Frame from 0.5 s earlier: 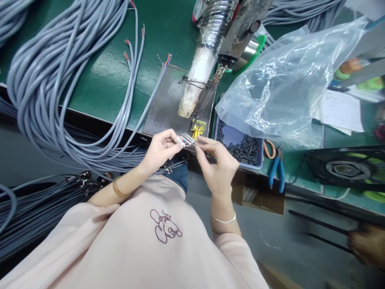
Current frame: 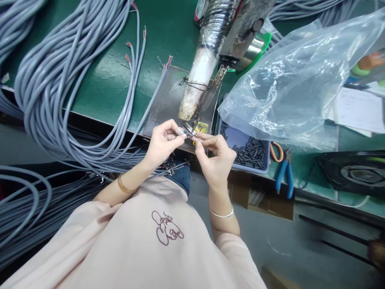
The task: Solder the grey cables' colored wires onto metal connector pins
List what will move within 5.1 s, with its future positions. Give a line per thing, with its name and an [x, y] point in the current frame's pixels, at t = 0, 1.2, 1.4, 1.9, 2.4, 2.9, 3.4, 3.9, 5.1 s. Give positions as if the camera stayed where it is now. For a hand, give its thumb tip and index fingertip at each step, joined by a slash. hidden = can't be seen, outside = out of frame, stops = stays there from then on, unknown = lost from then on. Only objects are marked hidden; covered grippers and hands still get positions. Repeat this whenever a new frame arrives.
grey cable with metal connector: [189, 134] [189, 131] [189, 131] [188, 133] [189, 143] [187, 155] [179, 180] hidden hidden
grey cable with metal connector: hidden [98, 98] [98, 98] [98, 98] [98, 98] [98, 98] [98, 98] [167, 152] [190, 134]
thin solder wire: [202, 118] [207, 111] [207, 112] [208, 110] [208, 118] [231, 137] [218, 131] [242, 165] [208, 116]
left hand: [191, 138]/[177, 137] [192, 136]/[178, 135] [192, 138]/[178, 136] [191, 142]/[176, 139] [188, 152]/[178, 150] [188, 155]/[177, 154] [172, 179]/[174, 177] [150, 152]/[158, 148] [181, 138]/[184, 140]
right hand: [196, 143]/[199, 149] [192, 136]/[193, 143] [191, 136]/[193, 143] [191, 140]/[192, 149] [191, 150]/[192, 157] [244, 161]/[238, 161] [239, 153]/[244, 159] [272, 191]/[273, 187] [193, 144]/[192, 150]

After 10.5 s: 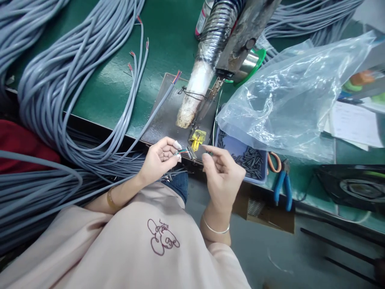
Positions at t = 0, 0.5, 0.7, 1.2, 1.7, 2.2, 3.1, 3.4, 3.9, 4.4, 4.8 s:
grey cable with metal connector: [191, 153] [195, 173] [196, 177] [191, 160] [187, 157] [187, 156] [188, 142] [190, 140] [188, 142] [188, 144] [189, 140]
thin solder wire: [212, 128] [209, 137] [206, 136] [209, 141] [209, 138] [208, 137] [209, 126] stops
left hand: [183, 160]/[177, 150] [190, 171]/[185, 161] [191, 175]/[184, 171] [188, 162]/[177, 158] [182, 164]/[177, 159] [186, 162]/[176, 158] [184, 146]/[180, 146] [183, 145]/[181, 146] stops
right hand: [202, 152]/[200, 150] [189, 162]/[188, 166] [186, 163]/[186, 167] [205, 164]/[208, 167] [189, 162]/[188, 168] [190, 163]/[187, 168] [193, 152]/[190, 158] stops

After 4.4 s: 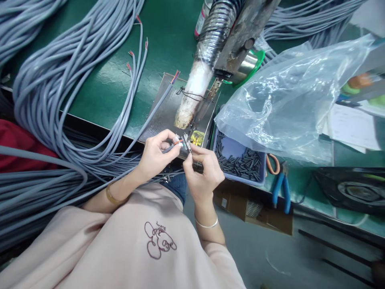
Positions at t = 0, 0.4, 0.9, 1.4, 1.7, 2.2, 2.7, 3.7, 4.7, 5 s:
grey cable with metal connector: [186, 144] [187, 141] [188, 140] [187, 144] [186, 151] [183, 156] [184, 152] [187, 139] stops
thin solder wire: [208, 127] [208, 126] [208, 124] [207, 127] [208, 131] [206, 138] [205, 135] [207, 125] stops
left hand: [180, 146]/[175, 146] [179, 145]/[177, 146] [180, 144]/[177, 144] [180, 148]/[176, 147] [174, 160]/[168, 159] [175, 166]/[169, 163] [182, 162]/[174, 160] [179, 145]/[179, 148] [179, 147]/[178, 149] [180, 145]/[177, 146]
right hand: [189, 154]/[188, 162] [189, 152]/[189, 160] [190, 149]/[189, 157] [188, 152]/[188, 158] [191, 159]/[191, 166] [187, 165]/[187, 172] [189, 160]/[187, 164] [190, 150]/[190, 156] stops

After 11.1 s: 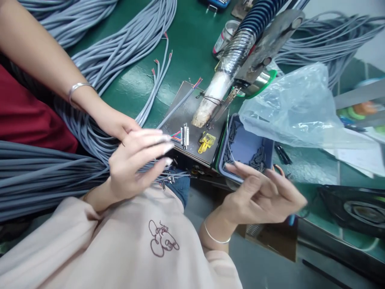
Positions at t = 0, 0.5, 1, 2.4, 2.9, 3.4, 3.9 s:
grey cable with metal connector: [185, 136] [202, 156] [201, 144] [202, 140] [204, 137] [202, 138] [204, 136]
thin solder wire: [230, 151] [217, 154] [222, 133] [223, 129] [223, 127] stops
left hand: [164, 156]/[176, 150] [190, 159]/[188, 158] [192, 148]/[194, 147] [199, 140]/[192, 138] [198, 139]/[194, 139] [202, 138]/[190, 137] [204, 137]/[191, 135]
right hand: [250, 172]/[270, 169] [215, 167]/[216, 172] [202, 157]/[202, 162] [203, 151]/[203, 156] [203, 148]/[202, 150] [203, 150]/[201, 154] [202, 150]/[202, 155]

